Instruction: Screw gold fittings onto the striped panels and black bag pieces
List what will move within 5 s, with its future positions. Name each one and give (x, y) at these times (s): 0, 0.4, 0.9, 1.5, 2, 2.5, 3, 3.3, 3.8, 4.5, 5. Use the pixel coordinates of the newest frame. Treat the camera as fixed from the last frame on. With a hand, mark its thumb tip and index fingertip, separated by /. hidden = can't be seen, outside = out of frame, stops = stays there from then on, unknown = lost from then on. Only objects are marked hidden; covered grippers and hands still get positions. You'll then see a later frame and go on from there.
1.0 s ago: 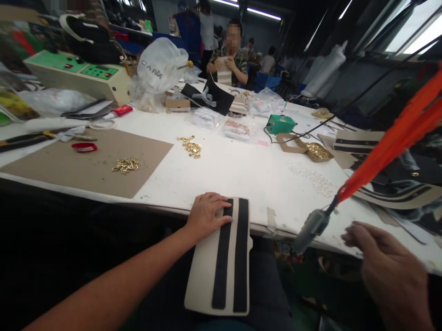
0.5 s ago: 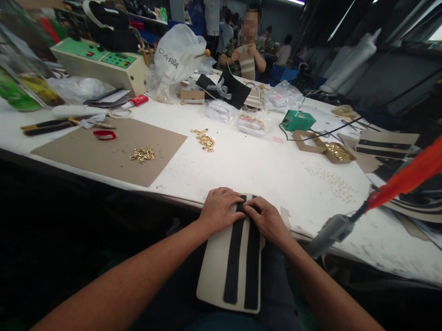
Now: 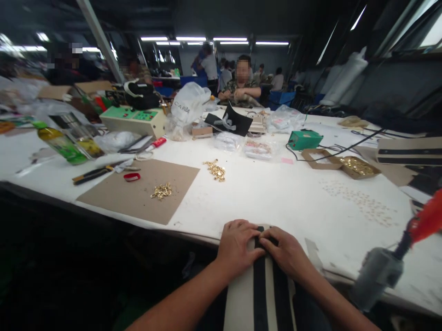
beige and black striped panel: (258, 290) (261, 273) (259, 294) (262, 298) (263, 304) (262, 301) (260, 305) (258, 277) (260, 287) (262, 304) (268, 302)
gray electric screwdriver: (375, 279) (375, 279) (375, 279) (382, 257) (305, 208) (302, 211) (295, 206) (276, 218) (332, 232) (387, 284) (387, 284)
small flat-head metal screw: hidden hidden (259, 240) (261, 237) (261, 239) (262, 238) (259, 237) (259, 238) (258, 240) (259, 241) (260, 249)
right hand: (262, 239)/(261, 244) (261, 238)/(261, 243) (383, 292)/(389, 286) (349, 257)/(346, 255) (269, 211)/(276, 221) (266, 215)/(274, 226) (263, 217)/(272, 224) (253, 223)/(261, 231) (304, 237)/(300, 228) (378, 321)/(398, 294) (294, 297)/(275, 284)

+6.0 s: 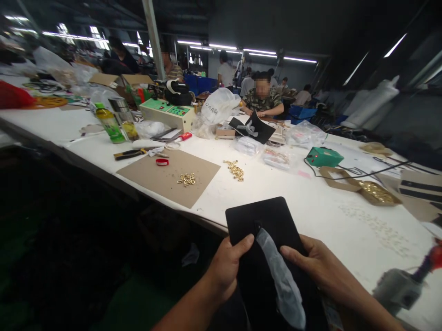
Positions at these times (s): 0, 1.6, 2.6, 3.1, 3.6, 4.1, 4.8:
beige and black striped panel: (269, 262) hidden (310, 285) (305, 285) (282, 283) outside (319, 321)
gold ring fitting: hidden (214, 182) (319, 296) (304, 288) (297, 285) (330, 329) (310, 309)
right hand: (281, 244)/(271, 238) (214, 184)/(215, 187) (325, 303)/(320, 300) (307, 291)/(303, 294) (308, 317)/(305, 287) outside (329, 326)/(313, 318)

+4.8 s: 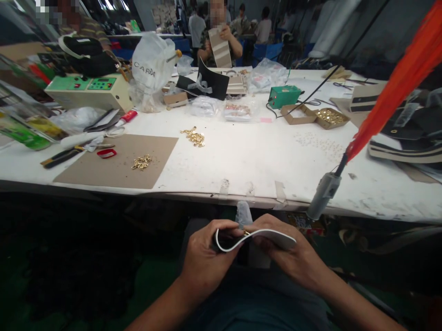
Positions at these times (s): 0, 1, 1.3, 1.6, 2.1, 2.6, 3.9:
beige and black striped panel: (251, 239) (240, 223) (240, 224) (239, 221) (239, 210) (240, 208) (240, 217)
left hand: (239, 241)/(239, 230) (229, 184)/(220, 166) (233, 189)/(234, 183) stops

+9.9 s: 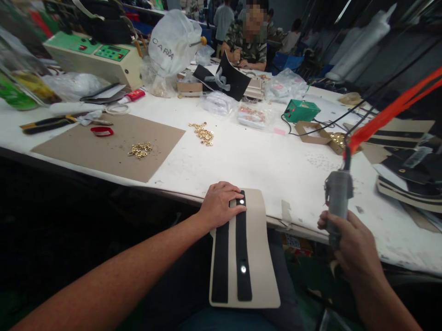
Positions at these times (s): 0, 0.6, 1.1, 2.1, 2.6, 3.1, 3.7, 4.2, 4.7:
beige and black striped panel: (243, 250) (243, 252) (242, 252) (243, 249) (244, 251) (264, 233) (261, 235) (243, 221) (241, 220)
gray electric screwdriver: (314, 188) (274, 167) (270, 170) (304, 179) (310, 222) (317, 221) stops
gold ring fitting: hidden hidden hidden hidden hidden hidden (274, 251) (253, 239) hidden

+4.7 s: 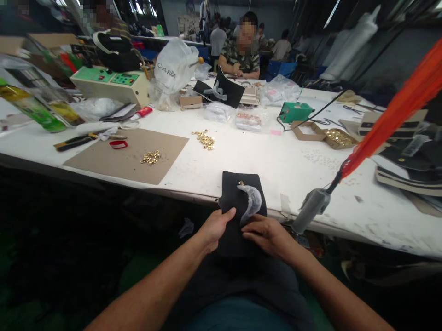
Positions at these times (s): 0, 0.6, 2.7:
beige and black striped panel: (242, 211) (239, 223) (258, 248)
left hand: (238, 210)/(241, 213) (233, 219)/(239, 220) (254, 234)/(264, 228)
right hand: (245, 237)/(241, 240) (240, 196)/(237, 192) (264, 228)/(262, 228)

